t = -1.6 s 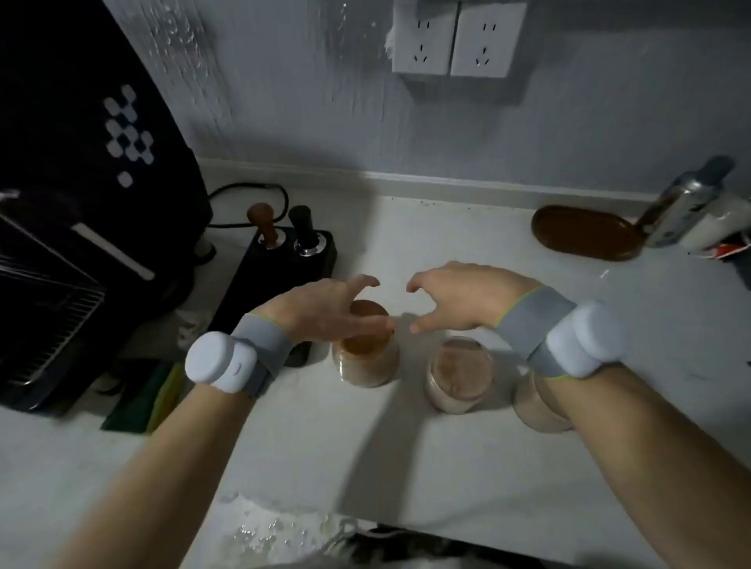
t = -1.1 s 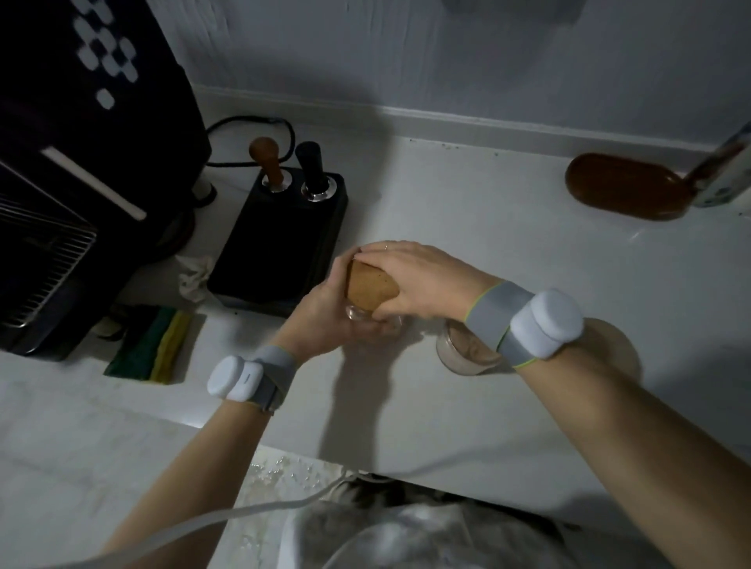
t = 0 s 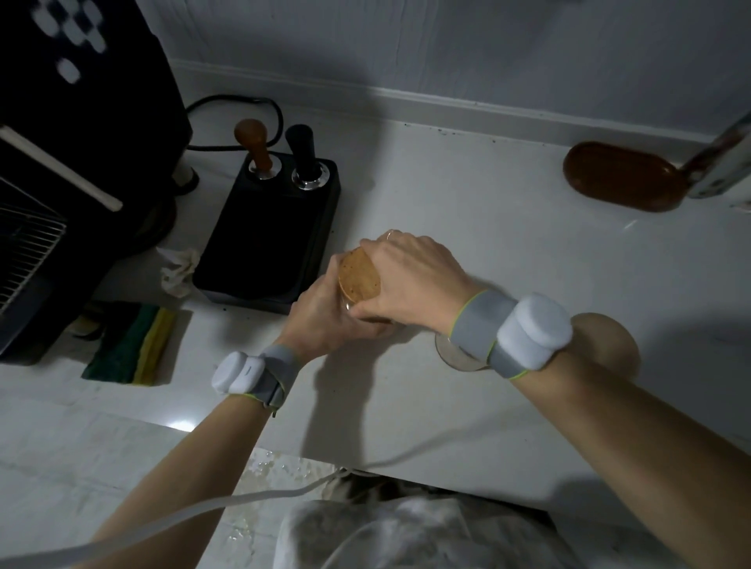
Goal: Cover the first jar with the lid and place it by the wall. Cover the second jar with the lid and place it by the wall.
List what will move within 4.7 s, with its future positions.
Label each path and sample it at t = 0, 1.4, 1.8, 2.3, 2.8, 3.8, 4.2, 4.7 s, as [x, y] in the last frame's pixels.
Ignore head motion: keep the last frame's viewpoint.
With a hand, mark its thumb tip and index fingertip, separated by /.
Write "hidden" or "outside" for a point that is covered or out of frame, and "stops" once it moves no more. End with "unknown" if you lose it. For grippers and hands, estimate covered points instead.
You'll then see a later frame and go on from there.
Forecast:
glass jar with wooden lid: [364, 291] [368, 289] [379, 267] [419, 166] [418, 117] stops
small glass jar with clear lid: [460, 350] [460, 350] [460, 350] [460, 350] [460, 350] [460, 350] [460, 350] [469, 326]
left hand: [398, 327]/[361, 264] [398, 329]/[363, 265] [404, 306]/[373, 239] [430, 204]/[407, 149] [423, 151]/[407, 105] [413, 149]/[381, 113] [466, 204]/[465, 190] [497, 378]/[483, 289]
right hand: [351, 307]/[368, 261] [361, 318]/[372, 250] [398, 311]/[383, 237] [414, 214]/[425, 147] [416, 159]/[429, 100] [436, 160]/[455, 129] [475, 207]/[472, 183] [484, 350]/[480, 279]

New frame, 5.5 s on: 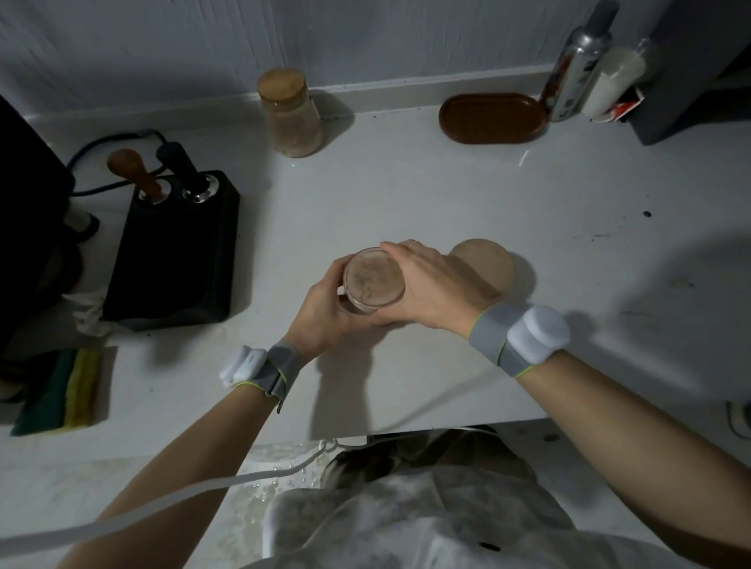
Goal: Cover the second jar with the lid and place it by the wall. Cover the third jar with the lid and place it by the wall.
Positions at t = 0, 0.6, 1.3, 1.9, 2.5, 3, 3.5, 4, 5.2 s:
small glass jar with clear lid: [373, 283] [368, 284] [364, 277] [359, 269] [351, 252] [343, 126] [344, 93] [347, 99] [353, 109]
left hand: [392, 321]/[365, 261] [394, 317]/[365, 260] [386, 310]/[361, 255] [386, 303]/[361, 248] [372, 289]/[351, 230] [363, 160]/[329, 115] [355, 122]/[325, 92] [360, 128]/[324, 97] [413, 276]/[411, 250]
right hand: [369, 318]/[381, 242] [348, 311]/[361, 240] [347, 309]/[367, 235] [348, 295]/[366, 227] [340, 275]/[356, 209] [329, 155]/[359, 117] [326, 104]/[354, 86] [337, 117]/[356, 93] [505, 240]/[497, 225]

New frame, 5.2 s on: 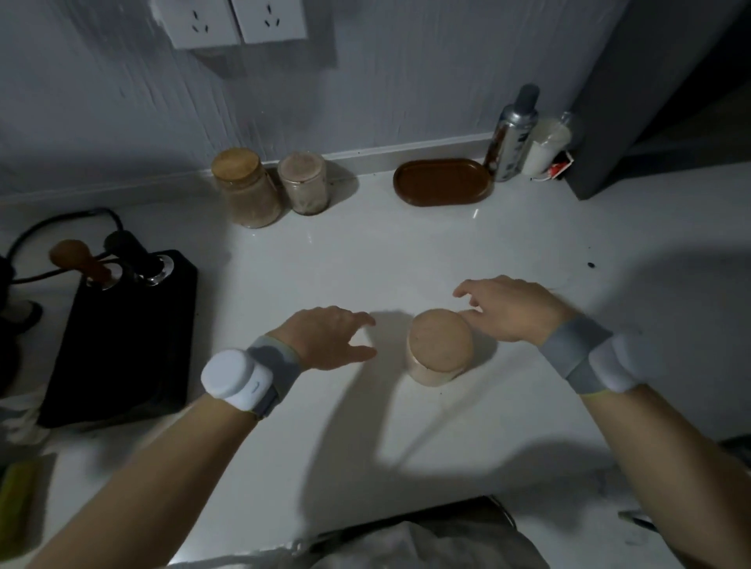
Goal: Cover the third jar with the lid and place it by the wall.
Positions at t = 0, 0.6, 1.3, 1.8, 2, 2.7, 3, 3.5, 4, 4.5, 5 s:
glass jar with beige lid and handle: [439, 347] [436, 348] [432, 349] [432, 346] [432, 350] [427, 349] [429, 344] [412, 321] [392, 251] [369, 177] [360, 172]
left hand: [375, 349]/[373, 319] [448, 388]/[415, 336] [455, 386]/[424, 321] [464, 383]/[424, 324] [459, 384]/[421, 322] [447, 382]/[417, 326] [444, 379]/[417, 322] [437, 352]/[399, 295] [403, 280]/[380, 242] [381, 198]/[358, 184] [368, 192]/[340, 171]
right hand: [461, 308]/[453, 290] [433, 383]/[423, 302] [421, 379]/[429, 300] [415, 366]/[431, 305] [422, 383]/[421, 311] [419, 374]/[421, 304] [415, 369]/[429, 295] [433, 367]/[437, 301] [393, 289]/[405, 242] [369, 211]/[382, 181] [375, 198]/[376, 173]

